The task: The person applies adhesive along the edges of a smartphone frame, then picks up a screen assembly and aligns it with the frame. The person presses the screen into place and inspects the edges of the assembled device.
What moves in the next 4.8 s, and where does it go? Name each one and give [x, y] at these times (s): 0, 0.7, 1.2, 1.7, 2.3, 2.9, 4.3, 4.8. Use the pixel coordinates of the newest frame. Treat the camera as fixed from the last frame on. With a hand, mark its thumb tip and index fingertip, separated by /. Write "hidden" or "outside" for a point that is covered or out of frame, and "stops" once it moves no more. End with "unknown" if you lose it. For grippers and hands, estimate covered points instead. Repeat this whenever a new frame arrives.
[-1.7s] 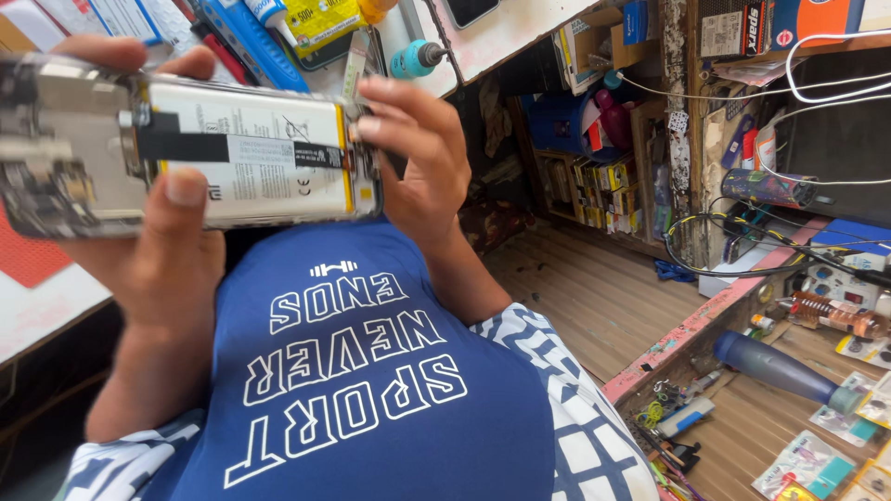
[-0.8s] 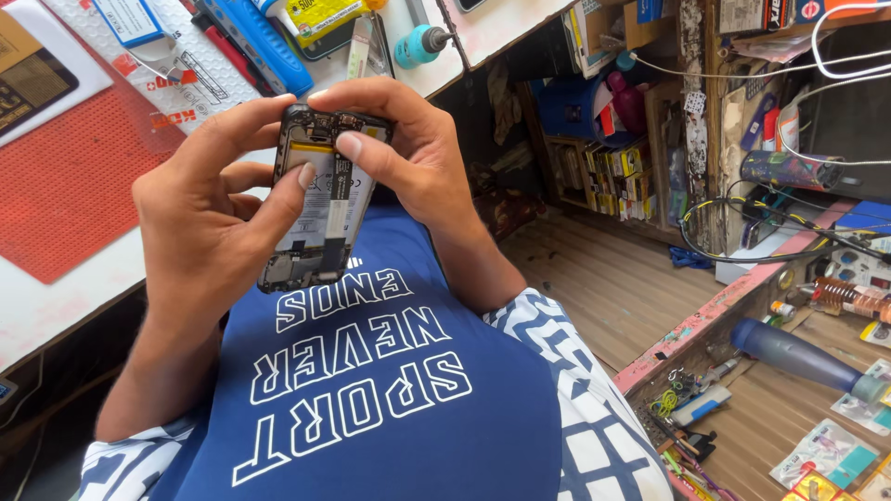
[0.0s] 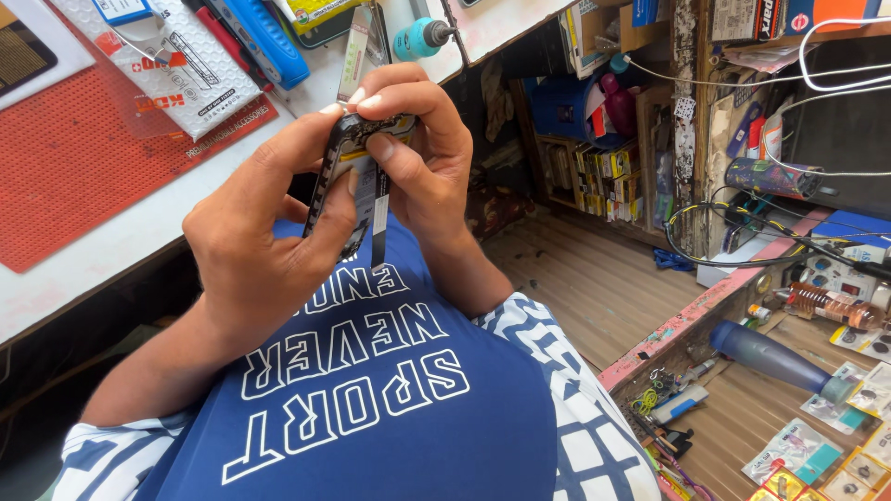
opened smartphone with exposed battery: [355, 181] [350, 180] [346, 183] [312, 180] [226, 80] [315, 152] [366, 159] [371, 159]
left hand: [352, 175]/[326, 114] [353, 175]/[329, 125] [353, 163]/[324, 127] [273, 130]/[241, 84] [163, 140]/[7, 40] [305, 193]/[287, 137] [342, 203]/[331, 165] [345, 197]/[335, 158]
right hand: [379, 146]/[371, 121] [377, 151]/[377, 120] [365, 154]/[368, 136] [367, 152]/[369, 71] [394, 133]/[392, 41] [350, 137]/[363, 67] [382, 164]/[414, 87] [384, 159]/[416, 99]

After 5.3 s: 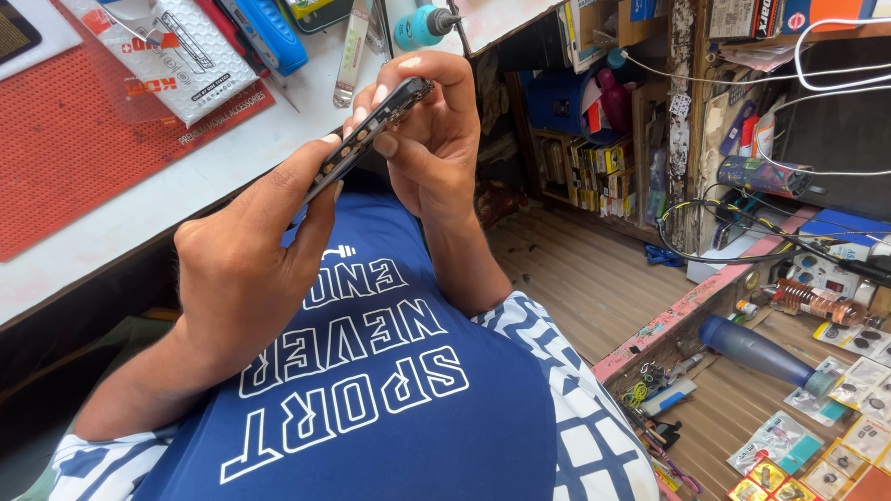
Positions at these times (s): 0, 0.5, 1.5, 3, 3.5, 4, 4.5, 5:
opened smartphone with exposed battery: [362, 139] [335, 144] [328, 143] [387, 197] [566, 236] [609, 187] [638, 179] [676, 169]
black smartphone: hidden hidden hidden hidden hidden hidden [761, 132] [749, 117]
left hand: [338, 179]/[327, 136] [323, 189]/[306, 137] [319, 184]/[290, 134] [376, 229]/[355, 191] [550, 252]/[542, 215] [612, 210]/[603, 181] [641, 196]/[635, 170] [679, 186]/[673, 160]
right hand: [374, 140]/[406, 72] [386, 141]/[400, 48] [376, 133]/[400, 47] [422, 196]/[436, 134] [600, 228]/[609, 185] [742, 163]/[738, 152] [784, 127]/[767, 119] [734, 140]/[725, 139]

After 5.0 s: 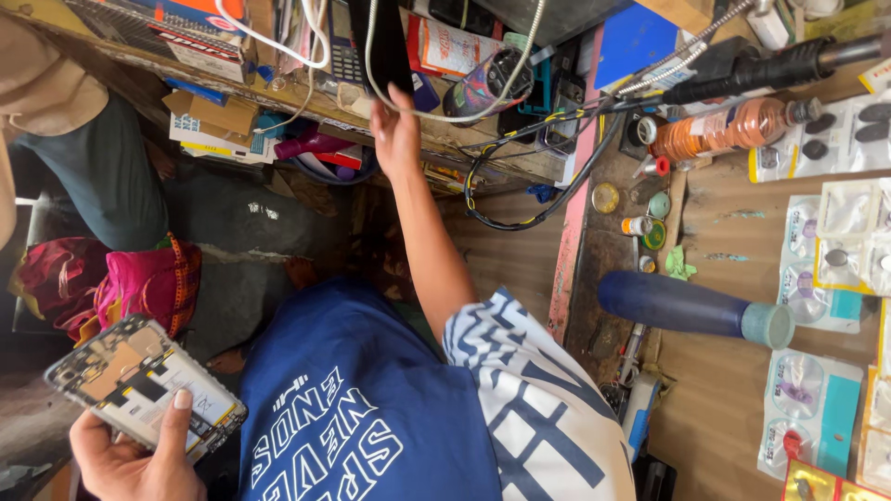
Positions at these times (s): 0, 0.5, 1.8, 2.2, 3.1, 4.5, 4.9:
opened smartphone with exposed battery: [146, 390] [151, 384] outside outside outside outside outside
black smartphone: [380, 45] [339, 227] outside outside hidden hidden hidden
left hand: [182, 394]/[124, 389] [165, 396]/[128, 363] outside outside outside outside outside
right hand: [394, 88]/[385, 95] [383, 254]/[380, 269] outside outside outside outside outside

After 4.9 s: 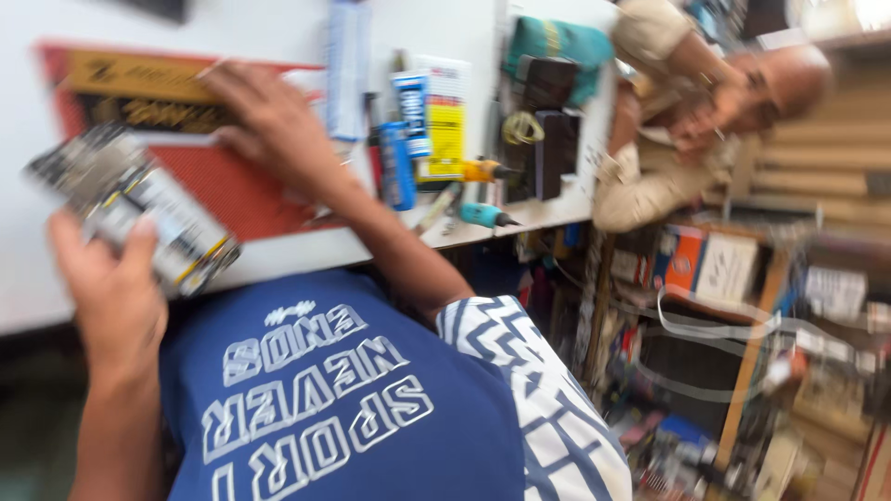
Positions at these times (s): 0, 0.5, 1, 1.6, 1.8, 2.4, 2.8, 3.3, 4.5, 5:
opened smartphone with exposed battery: [135, 209] [169, 202] [171, 192] [214, 151] [219, 140] [218, 141] [220, 154] [238, 171] [236, 158] [236, 158]
gold and black screen protector pack: [150, 95] [247, 134] [247, 138] [296, 133] [308, 131] [298, 143] [293, 155] [318, 132] [329, 148] [329, 148]
white paper sheet: [207, 121] [204, 97] [239, 79] [236, 93] stops
left hand: [151, 225]/[102, 199] [176, 215]/[134, 190] [181, 202]/[143, 179] [225, 151]/[197, 131] [232, 139]/[206, 122] [248, 163]/[166, 116] [251, 170]/[162, 128] [266, 195]/[187, 157] [267, 221]/[266, 207] [214, 234]/[189, 215]
right hand: [216, 138]/[207, 72] [246, 176]/[290, 118] [270, 151]/[289, 148] [319, 140]/[295, 138] [328, 142]/[305, 142] [325, 150]/[297, 146] [319, 159]/[296, 156] [318, 164]/[345, 122] [299, 236]/[295, 234] [294, 242]/[278, 227]

